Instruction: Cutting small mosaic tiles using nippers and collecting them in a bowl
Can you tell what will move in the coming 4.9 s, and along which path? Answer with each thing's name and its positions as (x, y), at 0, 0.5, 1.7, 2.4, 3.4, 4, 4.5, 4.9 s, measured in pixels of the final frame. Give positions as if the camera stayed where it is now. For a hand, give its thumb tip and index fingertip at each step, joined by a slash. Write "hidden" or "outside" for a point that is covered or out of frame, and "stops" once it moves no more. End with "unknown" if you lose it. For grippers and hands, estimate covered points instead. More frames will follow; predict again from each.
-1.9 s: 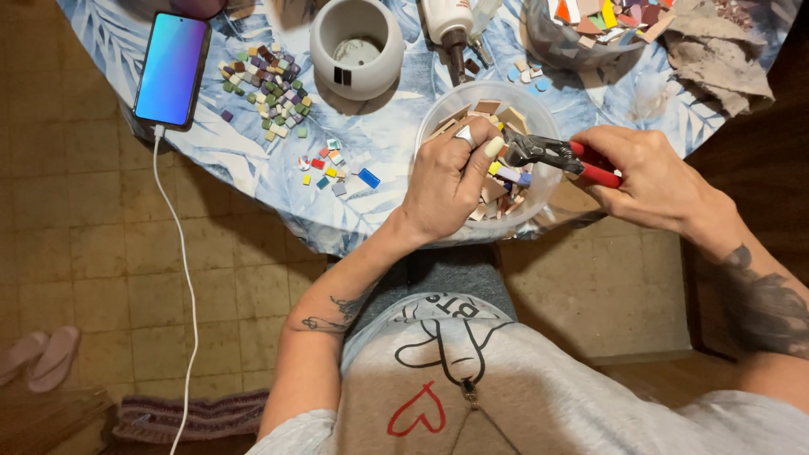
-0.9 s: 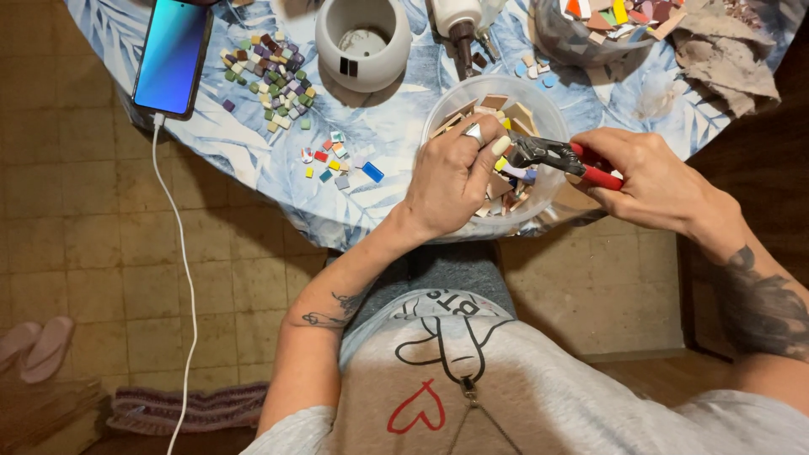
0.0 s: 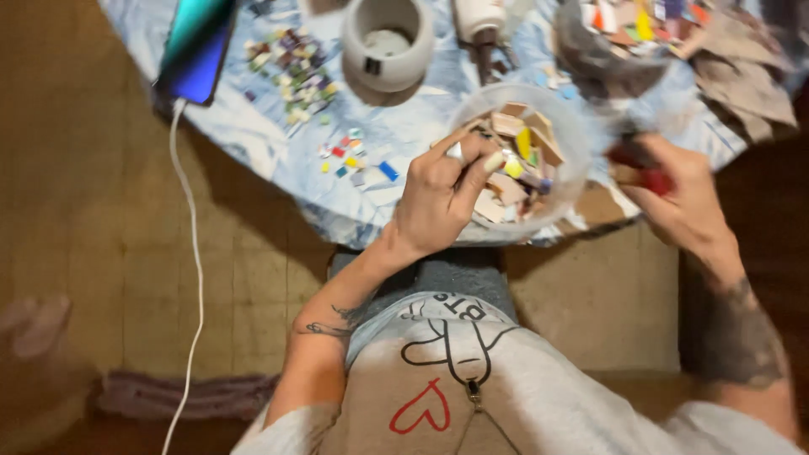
red-handled tile nippers: (628, 158) (617, 162) (648, 147) (665, 158) (677, 171) (623, 144) (616, 132) (616, 132)
left hand: (494, 158)/(495, 169) (320, 181)/(324, 184) (471, 164)/(469, 138) (499, 151)/(530, 137) (498, 184)/(550, 156) (456, 182)/(458, 167) (433, 162)/(430, 137) (438, 157)/(455, 154)
right hand: (624, 185)/(624, 159) (603, 157)/(599, 152) (592, 169)/(601, 150) (599, 170)/(611, 156) (601, 173)/(618, 158) (603, 163)/(648, 131) (514, 180)/(503, 160) (500, 196)/(489, 174)

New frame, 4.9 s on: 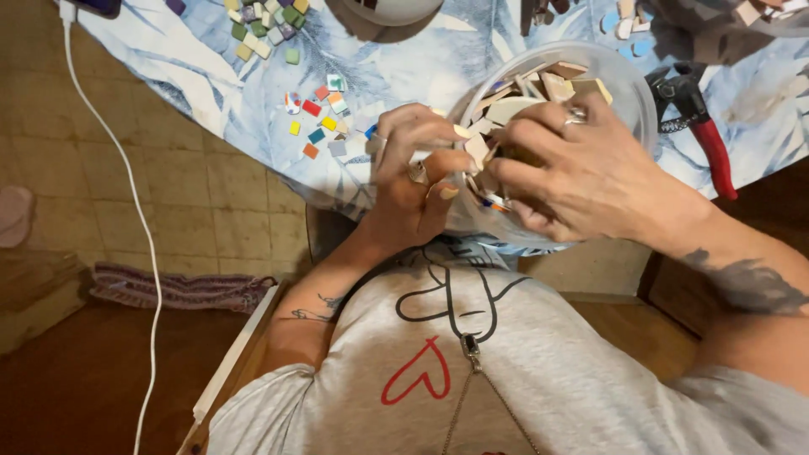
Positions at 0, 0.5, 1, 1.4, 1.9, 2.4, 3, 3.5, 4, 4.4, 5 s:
left hand: (448, 191)/(472, 163) (444, 193)/(475, 168) (441, 189)/(472, 162) (439, 186)/(473, 160) (439, 190)/(472, 159) (444, 196)/(477, 163) (528, 214)/(504, 164) (529, 208)/(525, 171) (523, 205)/(519, 172) (446, 184)/(459, 178) (451, 203)/(465, 175)
right hand: (518, 200)/(510, 169) (546, 184)/(554, 143) (506, 200)/(521, 125) (499, 203)/(518, 142) (519, 180)/(524, 143) (504, 164)/(512, 143) (546, 183)/(590, 152) (555, 168)/(562, 157) (558, 173)/(551, 161) (584, 174)/(587, 163) (488, 178)/(483, 175)

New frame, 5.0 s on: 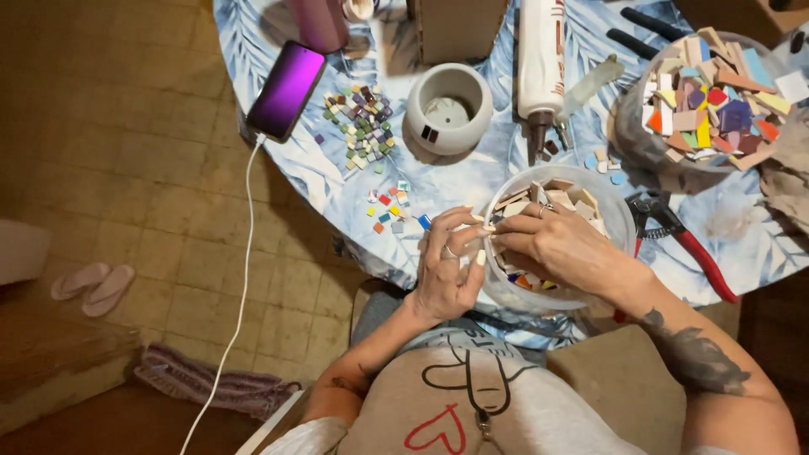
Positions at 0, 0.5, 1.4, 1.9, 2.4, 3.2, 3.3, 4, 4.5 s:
pink square tile: hidden hidden hidden (549, 204) (546, 192) (561, 276) stops
grey tile shard: hidden hidden hidden hidden hidden hidden hidden (520, 236) (555, 249)
left hand: (478, 257)/(487, 233) (470, 256)/(481, 231) (469, 259)/(493, 247) (509, 273)/(502, 246) (520, 298)/(492, 256) (502, 290)/(486, 249) (504, 291)/(487, 248) (506, 291)/(490, 247) (500, 289)/(482, 249)
right hand: (507, 252)/(503, 251) (505, 261)/(507, 244) (524, 266)/(519, 251) (564, 210)/(560, 193) (566, 200)/(563, 181) (568, 264)/(566, 240) (540, 262)/(530, 240) (534, 239)/(522, 232) (565, 226)/(567, 251)

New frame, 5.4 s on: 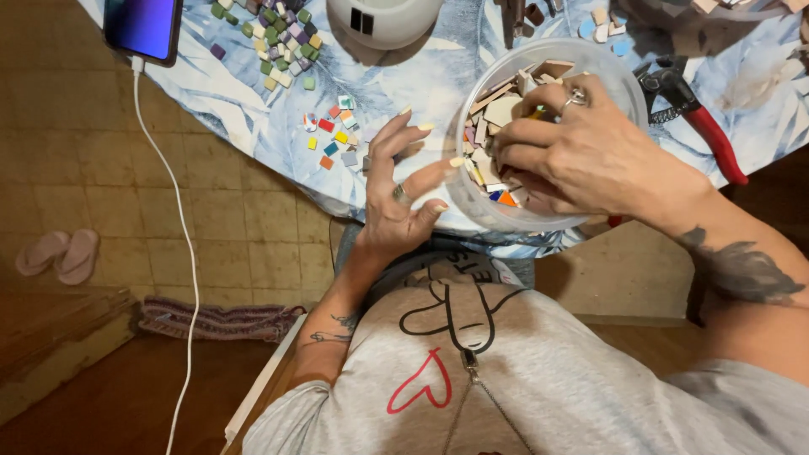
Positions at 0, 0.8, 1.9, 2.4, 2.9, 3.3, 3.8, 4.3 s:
left hand: (438, 208)/(457, 165) (457, 216)/(471, 170) (457, 211)/(468, 166) stops
right hand: (518, 183)/(507, 157) (516, 179)/(497, 164) (506, 193)/(491, 177) (545, 182)/(530, 171) (540, 182)/(531, 170) (503, 143)/(515, 142) (492, 150)/(499, 147) (488, 151)/(507, 147)

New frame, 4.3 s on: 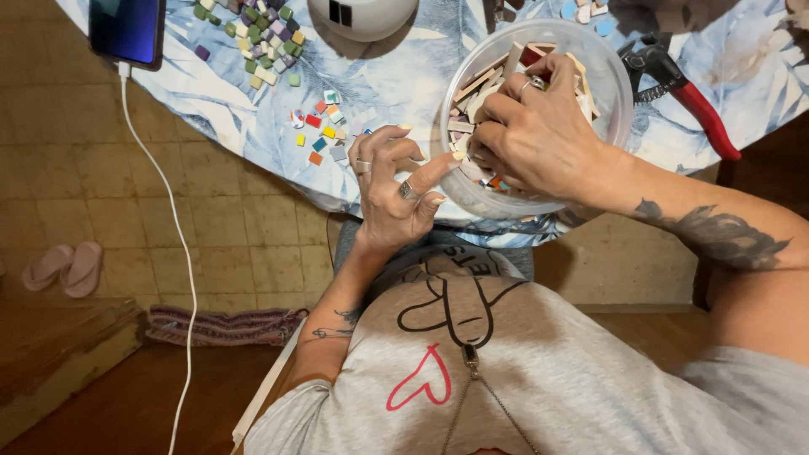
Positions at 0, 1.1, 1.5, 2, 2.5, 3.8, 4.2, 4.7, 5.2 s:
small blue-grey tile pieces: hidden (497, 119) (503, 124) (420, 140) (343, 154) stops
left hand: (434, 198)/(455, 157) (440, 199)/(452, 155) (509, 175)/(480, 119) (389, 181)/(380, 180) (342, 166)/(310, 150) (427, 169)/(441, 150) (416, 162)/(443, 152) (414, 177)/(451, 153) (414, 176)/(447, 155)
right hand: (473, 139)/(492, 134) (534, 113)/(503, 124) (549, 104)/(508, 128) (526, 138)/(498, 149) (547, 135)/(517, 141) (493, 185)/(487, 171) (506, 193)/(489, 179) (508, 164)/(497, 149) (471, 121)/(477, 108)

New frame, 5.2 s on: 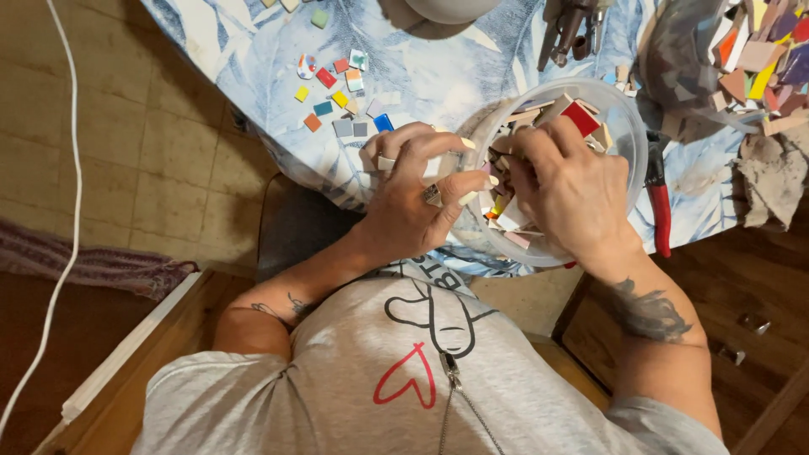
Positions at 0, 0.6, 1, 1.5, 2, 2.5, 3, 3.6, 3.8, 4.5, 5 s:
red-handled tile nippers: (656, 181) (656, 181) (656, 181) (656, 181) (656, 181) (656, 181) (644, 191) (774, 228) (723, 208) (653, 210) (616, 197)
green and yellow tile piece: (528, 149) (528, 149) (528, 149) (528, 149) (569, 192) (593, 269) (599, 263) (587, 280) (581, 278) (610, 221) (619, 229)
left hand: (460, 199)/(490, 184) (464, 189)/(490, 179) (461, 208)/(490, 182) (464, 205)/(492, 183) (485, 218)/(491, 172) (553, 246)/(580, 228) (548, 234)/(565, 220) (546, 238)/(565, 241) (548, 240)/(566, 220) (570, 188)/(584, 173) (579, 199)/(592, 183)
right hand: (506, 151)/(516, 140) (516, 157)/(515, 152) (532, 205)/(516, 203) (521, 163)/(532, 133) (582, 159)/(584, 156) (567, 239)/(576, 228) (593, 211)/(612, 221) (741, 294)/(742, 292) (686, 255)/(703, 269) (661, 258)/(676, 214) (644, 251)/(652, 194)

